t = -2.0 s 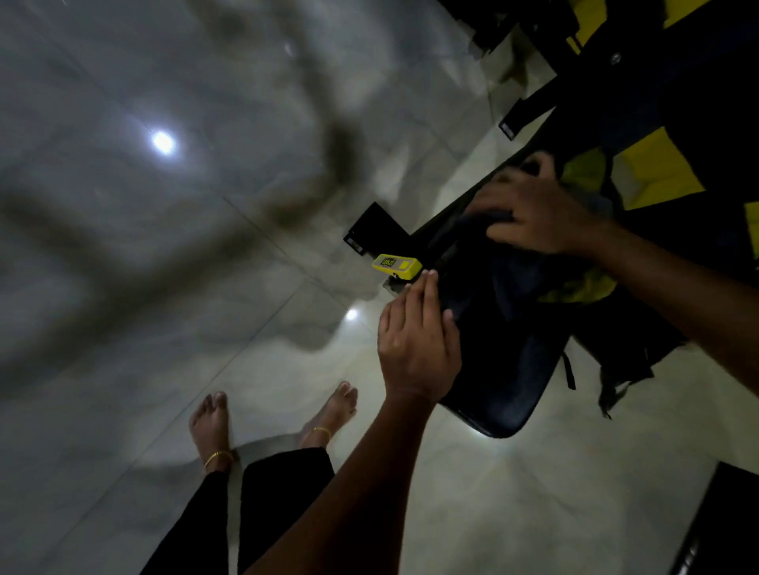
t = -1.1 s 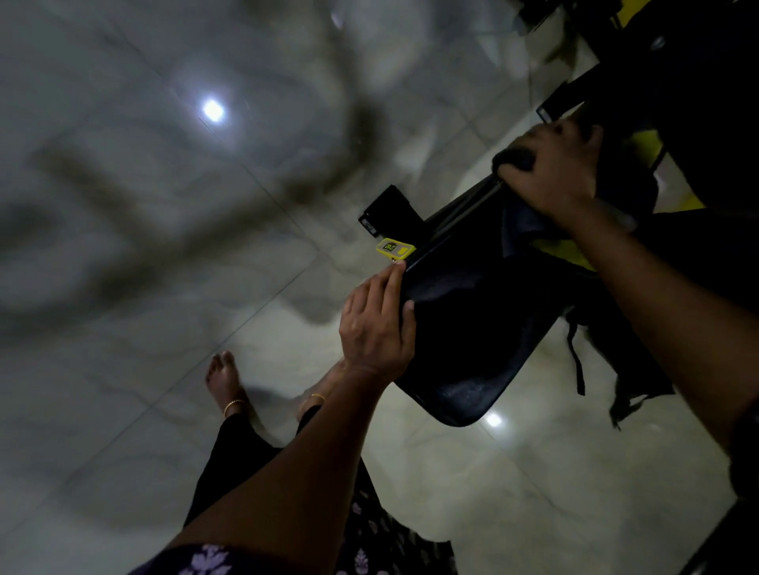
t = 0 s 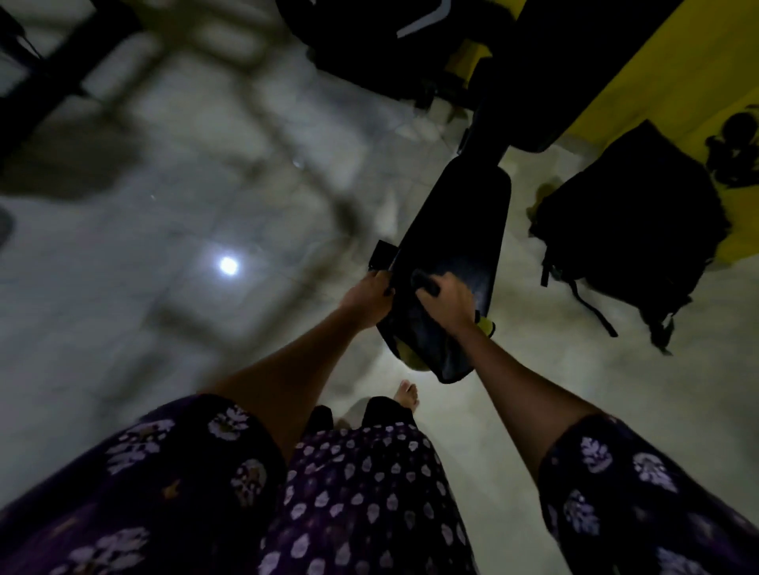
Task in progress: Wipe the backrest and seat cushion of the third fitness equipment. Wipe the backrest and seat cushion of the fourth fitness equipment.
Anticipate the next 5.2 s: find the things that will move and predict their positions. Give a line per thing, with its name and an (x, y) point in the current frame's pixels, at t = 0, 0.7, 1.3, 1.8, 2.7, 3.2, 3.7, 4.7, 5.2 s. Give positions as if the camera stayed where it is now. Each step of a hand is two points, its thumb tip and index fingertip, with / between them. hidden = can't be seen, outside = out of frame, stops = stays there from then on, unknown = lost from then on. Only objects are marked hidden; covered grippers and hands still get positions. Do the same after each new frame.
dark grey and yellow cleaning cloth: (429, 332) (356, 225) (87, 269) outside hidden hidden hidden outside outside
left hand: (389, 287)/(389, 272) (251, 195)/(248, 169) outside unknown
right hand: (418, 289)/(423, 286) (331, 158)/(332, 135) outside unknown

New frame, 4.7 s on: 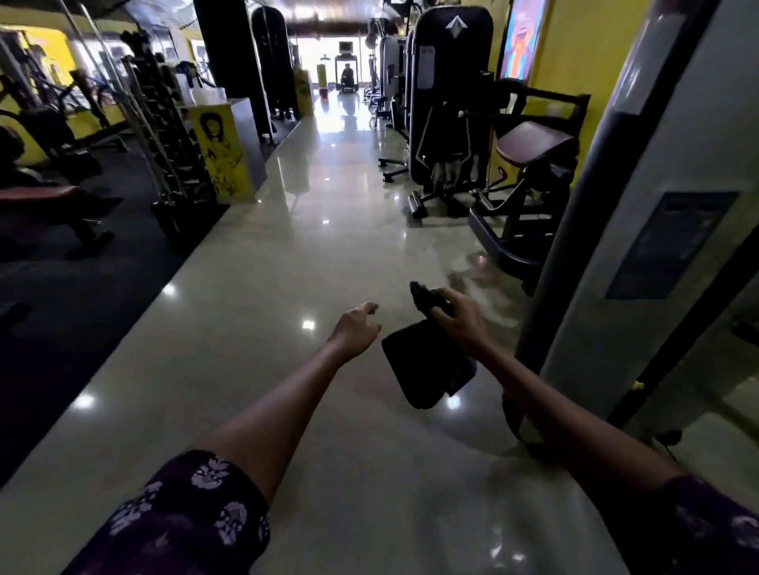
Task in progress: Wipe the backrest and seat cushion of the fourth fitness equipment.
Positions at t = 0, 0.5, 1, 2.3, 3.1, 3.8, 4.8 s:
dark grey and yellow cleaning cloth: (428, 352) (403, 248) (386, 203) (380, 141) (394, 124) (408, 116) (445, 107)
left hand: (378, 319)/(376, 302) (372, 239)/(372, 232) (362, 193)/(362, 190) (365, 136)/(366, 135) (382, 118)/(384, 117) (399, 108)/(402, 107) (448, 93)/(452, 92)
right hand: (433, 304)/(429, 291) (409, 221)/(406, 214) (389, 179)/(387, 173) (383, 128)/(383, 125) (397, 114)/(398, 112) (412, 106)/(415, 104) (451, 98)/(454, 97)

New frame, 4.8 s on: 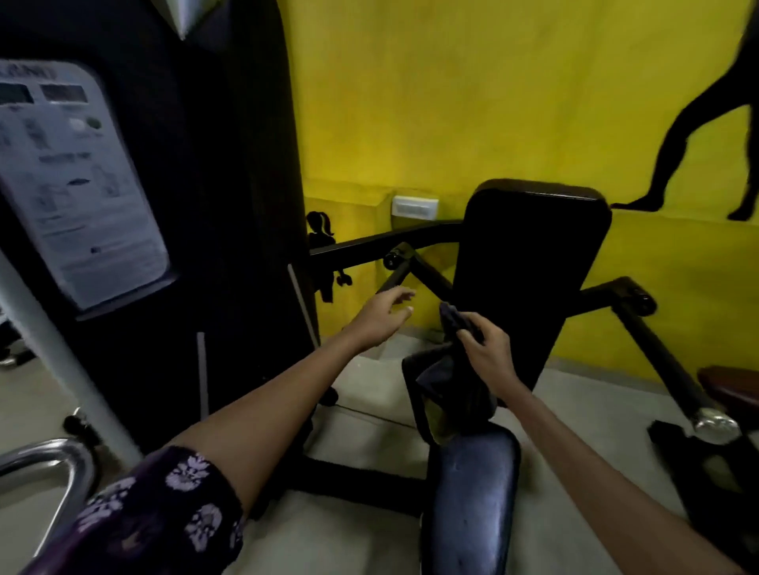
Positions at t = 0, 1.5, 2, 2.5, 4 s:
dark grey and yellow cleaning cloth: (448, 377) (563, 227) (571, 232) (540, 209) (515, 206)
left hand: (413, 304)/(417, 290) (498, 201)/(505, 185) (495, 199)/(498, 186) (491, 197)/(492, 186) (473, 195)/(483, 186)
right hand: (462, 327)/(462, 314) (547, 179)/(564, 178) (559, 186)/(580, 186) (520, 185)/(527, 176) (502, 186)/(514, 174)

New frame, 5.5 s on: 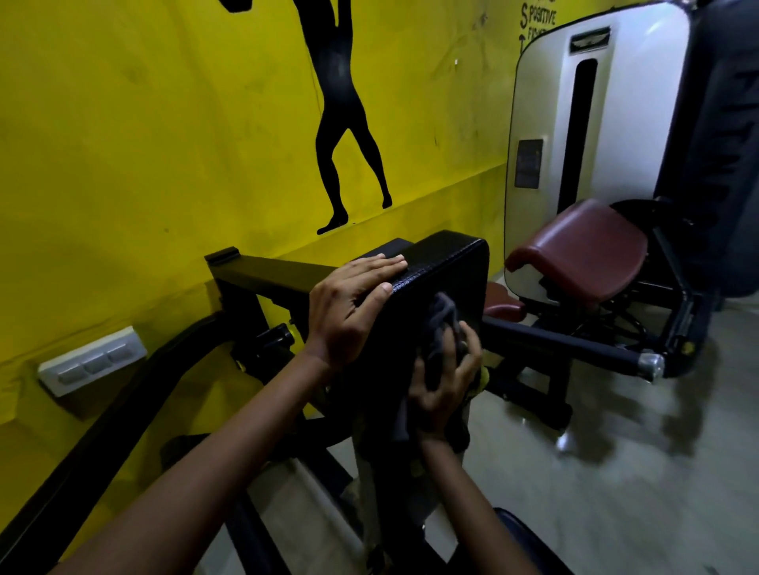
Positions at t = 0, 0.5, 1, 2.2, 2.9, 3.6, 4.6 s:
dark grey and yellow cleaning cloth: hidden (431, 389) (425, 424) (444, 381) (464, 338) (447, 436) (408, 469)

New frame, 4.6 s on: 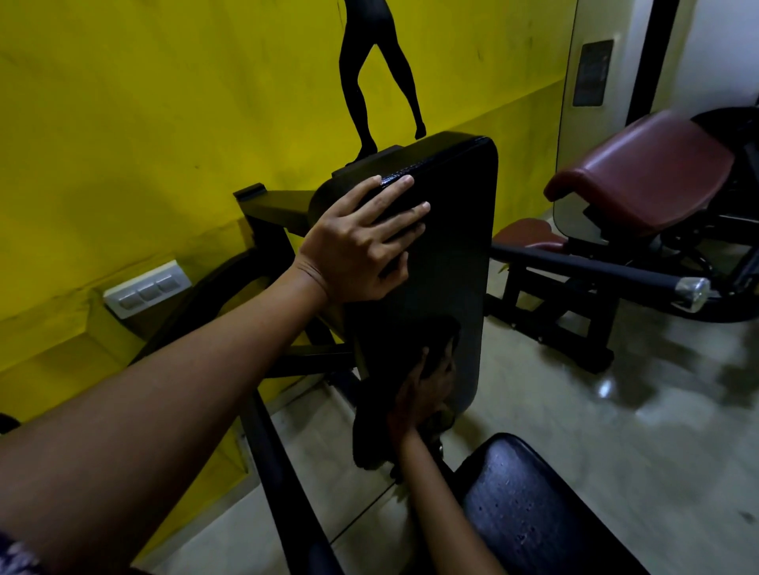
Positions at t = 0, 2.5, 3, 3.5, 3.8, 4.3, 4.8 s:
dark grey and yellow cleaning cloth: (409, 385) hidden hidden (431, 398) (448, 409) (429, 405) (445, 372)
left hand: (406, 241)/(419, 216) (421, 319)/(434, 284) unknown

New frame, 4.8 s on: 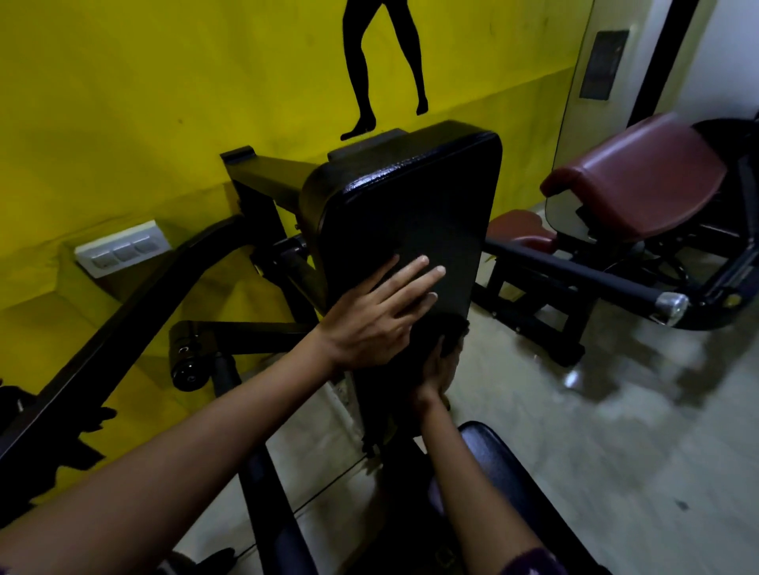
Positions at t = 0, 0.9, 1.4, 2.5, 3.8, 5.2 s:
dark grey and yellow cleaning cloth: (425, 362) (454, 306) (470, 232) (488, 190) (494, 205) (485, 273)
left hand: (408, 309)/(431, 278) (370, 195)/(337, 168) (343, 193)/(336, 165) (337, 192)/(330, 168) (478, 148)/(450, 126) (481, 200)/(485, 162)
right hand: (441, 334)/(456, 331) (438, 271)/(470, 252) (457, 203)/(487, 170) (464, 117)/(466, 111) (491, 138)/(466, 133) (474, 225)/(459, 219)

